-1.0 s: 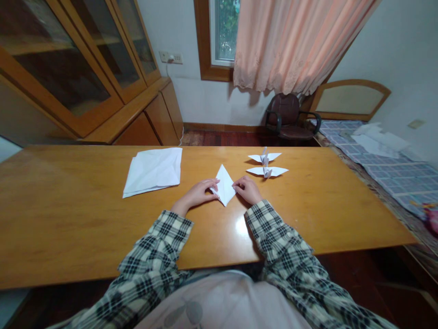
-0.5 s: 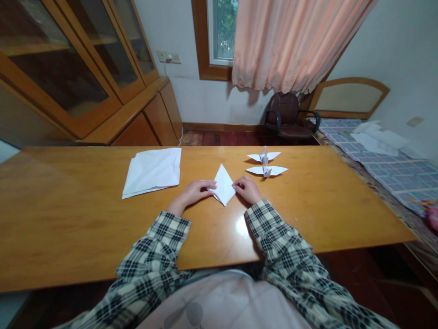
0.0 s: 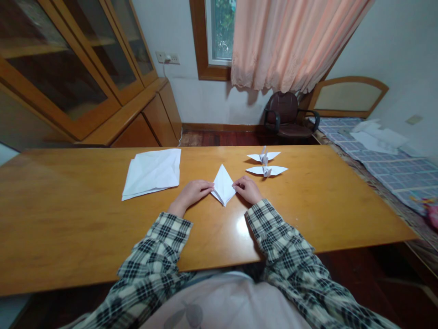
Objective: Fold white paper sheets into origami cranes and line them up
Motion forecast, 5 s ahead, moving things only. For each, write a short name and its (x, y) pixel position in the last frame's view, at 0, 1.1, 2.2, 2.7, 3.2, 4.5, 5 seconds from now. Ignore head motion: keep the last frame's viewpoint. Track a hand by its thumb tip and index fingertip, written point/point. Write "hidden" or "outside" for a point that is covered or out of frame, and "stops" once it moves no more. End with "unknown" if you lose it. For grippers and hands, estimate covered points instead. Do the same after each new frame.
left hand: (213, 189)/(216, 189) (212, 183)/(213, 185) (215, 183)/(214, 184) (215, 180)/(214, 183) (215, 182)/(216, 181) stops
right hand: (234, 186)/(233, 187) (234, 186)/(230, 182) (233, 180)/(233, 184) stops

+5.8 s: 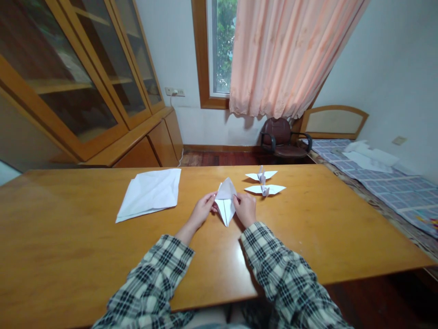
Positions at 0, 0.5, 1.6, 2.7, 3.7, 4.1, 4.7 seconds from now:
left hand: (216, 196)/(219, 194) (221, 200)/(219, 196) (217, 200)/(218, 201) (217, 202)/(218, 200) (218, 204)/(220, 200) stops
right hand: (235, 197)/(234, 204) (233, 197)/(233, 203) (239, 193)/(235, 192) (232, 201)/(228, 201) stops

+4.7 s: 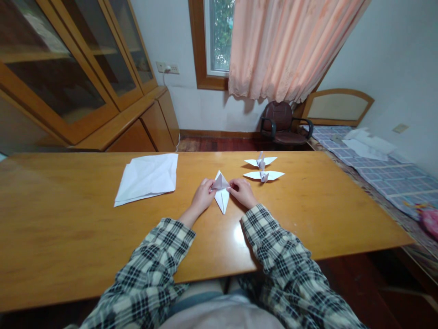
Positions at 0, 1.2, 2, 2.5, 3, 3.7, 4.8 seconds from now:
left hand: (214, 190)/(218, 187) (212, 185)/(212, 179) (214, 188)/(219, 185) (213, 190)/(220, 181) (222, 190)/(219, 179) (219, 195)/(224, 187) (224, 200)/(226, 190)
right hand: (228, 188)/(229, 187) (229, 184)/(230, 188) (228, 186)/(231, 189) (227, 187)/(227, 187) (226, 187)/(225, 187) (228, 186)/(226, 186) (233, 182)/(240, 181)

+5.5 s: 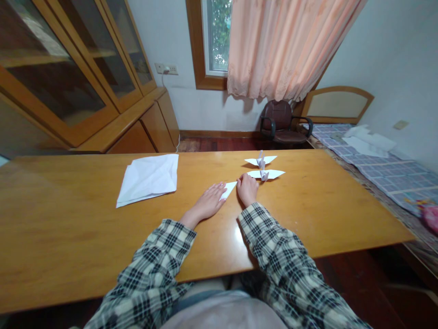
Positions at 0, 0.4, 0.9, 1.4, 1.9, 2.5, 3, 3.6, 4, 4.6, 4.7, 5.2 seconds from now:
left hand: (225, 199)/(227, 190) (225, 199)/(226, 189) (222, 197)/(223, 186) (218, 199)/(216, 185) (202, 202)/(198, 188) (221, 191)/(219, 183) (222, 194)/(218, 183) stops
right hand: (240, 180)/(241, 180) (232, 180)/(240, 180) (234, 180)/(240, 179) (234, 180)/(240, 179) (234, 180)/(240, 179) (234, 180)/(240, 179) (234, 180)/(240, 179) (227, 183)/(237, 172) (224, 188)/(237, 171) (227, 184)/(237, 170) stops

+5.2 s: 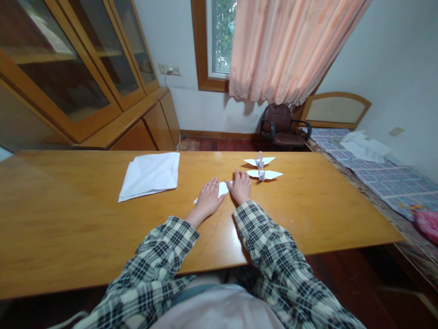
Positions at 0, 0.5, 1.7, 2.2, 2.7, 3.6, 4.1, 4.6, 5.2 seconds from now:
left hand: (224, 194)/(219, 182) (224, 194)/(220, 182) (218, 190)/(217, 183) (218, 195)/(219, 189) (220, 199)/(221, 189) (217, 193)/(217, 194) (215, 190)/(214, 191) stops
right hand: (227, 180)/(237, 170) (235, 179)/(236, 171) (222, 193)/(218, 191) (224, 196)/(220, 192) (225, 194)/(224, 189) (224, 193)/(224, 193) (224, 190)/(227, 192) stops

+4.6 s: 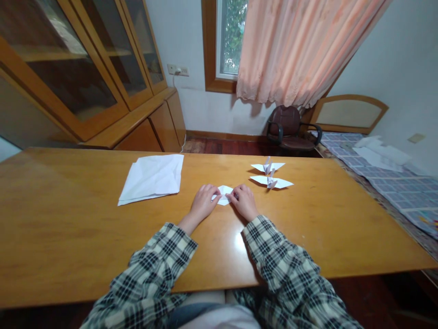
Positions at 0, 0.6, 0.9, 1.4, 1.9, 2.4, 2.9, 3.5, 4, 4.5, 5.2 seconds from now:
left hand: (220, 196)/(219, 196) (217, 196)/(220, 195) (216, 197)/(220, 195) (216, 197)/(220, 195) (217, 197)/(222, 195) (225, 198)/(225, 194) (225, 197)/(226, 188) (224, 197)/(225, 195) stops
right hand: (227, 194)/(232, 198) (228, 195)/(232, 198) (228, 195)/(233, 195) (231, 194)/(232, 193) (233, 191)/(232, 188) (229, 193)/(228, 188) (231, 193)/(227, 189) (233, 195)/(228, 194) (230, 196)/(228, 198) (234, 197)/(229, 198) (233, 195)/(229, 194)

